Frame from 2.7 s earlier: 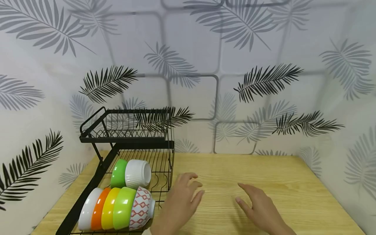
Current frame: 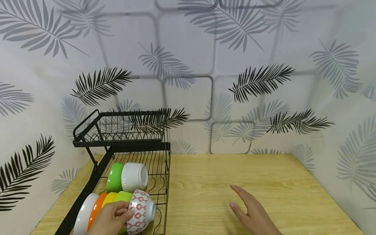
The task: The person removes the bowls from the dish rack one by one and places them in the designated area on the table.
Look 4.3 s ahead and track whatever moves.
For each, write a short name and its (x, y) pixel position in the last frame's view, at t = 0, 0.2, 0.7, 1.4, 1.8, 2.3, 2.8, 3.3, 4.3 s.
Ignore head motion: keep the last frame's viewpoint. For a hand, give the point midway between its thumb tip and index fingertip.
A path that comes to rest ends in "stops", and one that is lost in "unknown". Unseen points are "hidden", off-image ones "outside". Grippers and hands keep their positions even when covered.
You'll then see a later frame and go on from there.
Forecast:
red and blue patterned bowl: (141, 211) (141, 211) (143, 204) (148, 196) (158, 197) (176, 197) (191, 199) (196, 200) (203, 204)
left hand: (139, 202) (140, 201) (140, 197) (144, 196) (151, 200) (170, 204) (179, 208) (193, 210) (203, 220)
right hand: (226, 187) (227, 188) (226, 189) (223, 190) (224, 191) (224, 192) (224, 193) (223, 195) (217, 203)

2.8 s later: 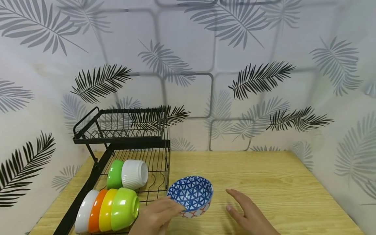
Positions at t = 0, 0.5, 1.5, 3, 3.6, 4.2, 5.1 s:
red and blue patterned bowl: (190, 196) (195, 196) (203, 200) (209, 205) (204, 204) (201, 196) (192, 185)
left hand: (178, 204) (192, 206) (203, 216) (207, 220) (203, 218) (179, 199) (144, 189)
right hand: (223, 190) (222, 192) (217, 199) (212, 221) (209, 216) (206, 206) (197, 192)

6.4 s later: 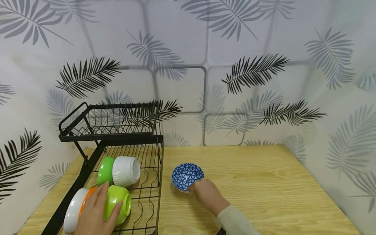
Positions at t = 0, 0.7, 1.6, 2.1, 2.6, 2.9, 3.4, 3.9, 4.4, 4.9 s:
left hand: (123, 185) (122, 187) (119, 191) (118, 192) (119, 195) (120, 196) (119, 197) (119, 197) (119, 197) (122, 196)
right hand: (190, 186) (189, 185) (194, 186) (198, 188) (200, 187) (201, 188) (202, 189) (202, 193) stops

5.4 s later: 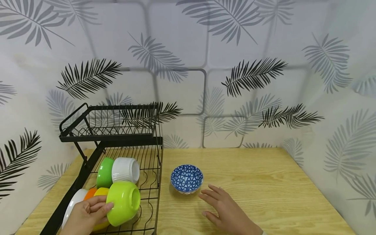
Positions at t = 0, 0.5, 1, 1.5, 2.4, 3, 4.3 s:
lime green bowl: (123, 203) (126, 201) (127, 199) (131, 194) (138, 195) (145, 191) (164, 193)
left hand: (120, 194) (122, 193) (123, 193) (126, 194) (138, 208) (145, 205) (162, 211)

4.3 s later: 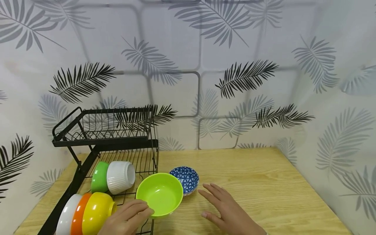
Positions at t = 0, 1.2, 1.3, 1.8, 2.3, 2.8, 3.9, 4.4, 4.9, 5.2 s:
lime green bowl: (160, 195) (179, 198) (182, 199) (195, 201) (198, 201) (199, 201) (200, 198) (203, 195) (210, 191) (214, 187)
left hand: (157, 213) (180, 217) (182, 217) (194, 216) (198, 214) (198, 214) (193, 200) (181, 195) (169, 194) (165, 193)
right hand: (200, 194) (202, 192) (203, 192) (204, 197) (203, 206) (206, 211) (208, 208) (211, 206) (214, 199) (217, 196)

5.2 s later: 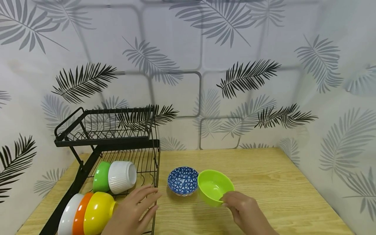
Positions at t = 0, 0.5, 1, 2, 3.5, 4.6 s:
lime green bowl: (216, 188) (221, 184) (225, 182) (224, 178) stops
left hand: (166, 194) (157, 194) (152, 195) (145, 200) (135, 202) (117, 196)
right hand: (218, 197) (224, 192) (226, 188) (223, 184) (218, 182) (217, 188)

